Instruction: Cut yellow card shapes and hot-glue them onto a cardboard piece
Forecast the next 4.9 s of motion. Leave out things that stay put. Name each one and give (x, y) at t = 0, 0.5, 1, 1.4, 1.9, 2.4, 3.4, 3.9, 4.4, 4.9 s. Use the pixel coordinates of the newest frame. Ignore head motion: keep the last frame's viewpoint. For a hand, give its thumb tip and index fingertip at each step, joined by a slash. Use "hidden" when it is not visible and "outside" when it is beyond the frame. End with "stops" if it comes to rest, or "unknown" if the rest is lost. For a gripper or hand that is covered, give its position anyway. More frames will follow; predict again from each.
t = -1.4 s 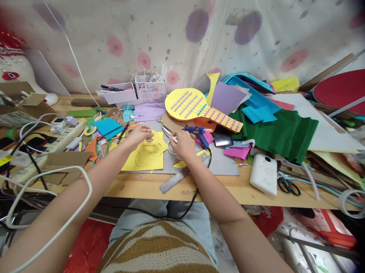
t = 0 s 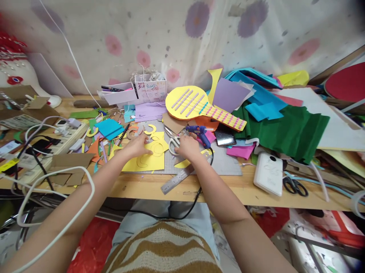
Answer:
white-handled scissors: (173, 140) (174, 139) (170, 137) (174, 134) (177, 137) (180, 140) (174, 150) (175, 149) (172, 151) (171, 151)
yellow card sheet with round cutout: (145, 157) (145, 157) (145, 157) (145, 159) (139, 159) (138, 155) (138, 148) stops
left hand: (152, 154)/(148, 142) (152, 155)/(146, 146) (152, 155)/(148, 145) (151, 155)/(146, 147) (148, 145)/(145, 139) unknown
right hand: (176, 149)/(181, 141) (174, 139)/(175, 143) (170, 138)/(171, 142) (172, 134)/(171, 137) unknown

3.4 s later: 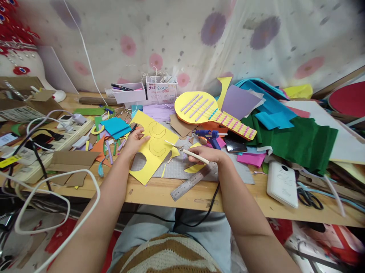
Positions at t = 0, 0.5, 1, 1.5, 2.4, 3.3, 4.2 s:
yellow card sheet with round cutout: (150, 148) (151, 149) (152, 149) (152, 150) (152, 152) (153, 152) (156, 154)
right hand: (186, 162)/(193, 161) (186, 158)/(194, 160) (180, 160)/(184, 160) (180, 162)/(188, 162) (182, 161)/(191, 160) stops

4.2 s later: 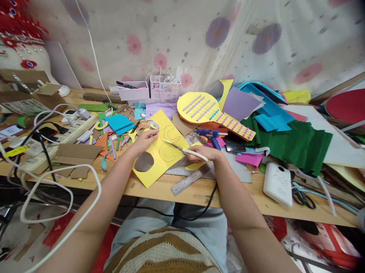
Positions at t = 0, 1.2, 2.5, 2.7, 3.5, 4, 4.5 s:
white-handled scissors: (186, 151) (189, 151) (186, 141) (185, 141) (186, 140) (186, 139) (188, 136)
yellow card sheet with round cutout: (158, 150) (160, 155) (128, 117) (124, 113) stops
yellow card strip with traced crescent: hidden hidden (171, 139) (171, 139) (173, 141) (172, 142) (154, 121)
left hand: (162, 137)/(162, 132) (160, 144)/(161, 131) unknown
right hand: (188, 159)/(192, 158) (192, 158)/(193, 160) (183, 149)/(190, 152) (182, 148)/(189, 152) (181, 145)/(189, 149) (181, 143)/(187, 146) (181, 142)/(182, 144)

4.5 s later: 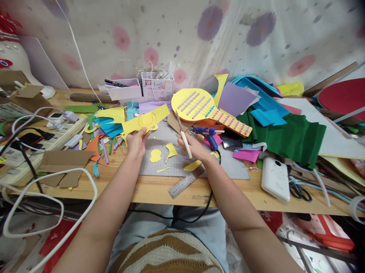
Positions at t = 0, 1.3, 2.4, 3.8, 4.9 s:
white-handled scissors: (183, 136) (180, 137) (181, 143) stops
yellow card strip with traced crescent: (146, 121) (168, 124) (164, 140) stops
left hand: (146, 128)/(142, 123) (168, 142)/(171, 147) (165, 134)/(160, 136) stops
right hand: (176, 142)/(178, 144) (180, 137)/(176, 145) (180, 144)/(183, 154) (185, 147)/(190, 151) (181, 147)/(186, 153)

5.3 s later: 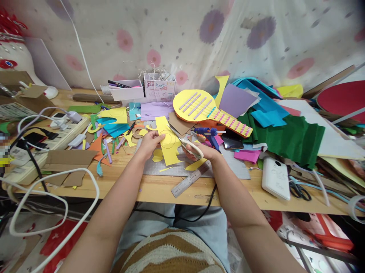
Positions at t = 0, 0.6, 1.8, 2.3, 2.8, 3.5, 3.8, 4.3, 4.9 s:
white-handled scissors: (185, 143) (185, 142) (188, 144) (188, 145) (187, 146) (187, 146) (188, 147) stops
yellow card strip with traced crescent: (168, 140) (170, 142) (167, 145) (166, 147) (165, 147) (166, 151) (165, 154) (164, 156) (162, 156)
left hand: (168, 135)/(164, 136) (171, 137)/(164, 139) (170, 139)/(164, 141) (170, 140)/(164, 141) (169, 139)/(164, 141) (172, 142)/(167, 143) (173, 144)/(168, 144) (172, 146)/(166, 146) (172, 147)/(164, 146)
right hand: (185, 147)/(189, 152) (186, 148)/(189, 152) (189, 152)/(193, 152) (190, 152)/(195, 153) (188, 155)/(192, 154) (189, 155)/(189, 154) (190, 155)/(191, 154) (191, 157)/(196, 155) (191, 158)/(196, 156)

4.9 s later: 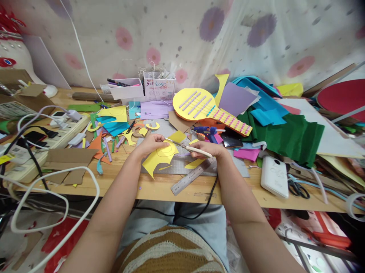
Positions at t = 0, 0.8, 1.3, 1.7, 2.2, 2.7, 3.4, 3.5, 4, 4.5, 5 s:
white-handled scissors: (189, 148) (183, 138) (197, 130) (191, 136) (183, 143) stops
yellow card strip with traced crescent: (162, 155) (170, 153) (173, 127) (155, 119) (166, 123) stops
left hand: (171, 145)/(164, 145) (173, 144)/(174, 143) (178, 140)/(175, 142) (157, 125)/(154, 129) (165, 130)/(161, 134) stops
right hand: (190, 156)/(196, 154) (175, 148)/(180, 144) (183, 132)/(190, 133) unknown

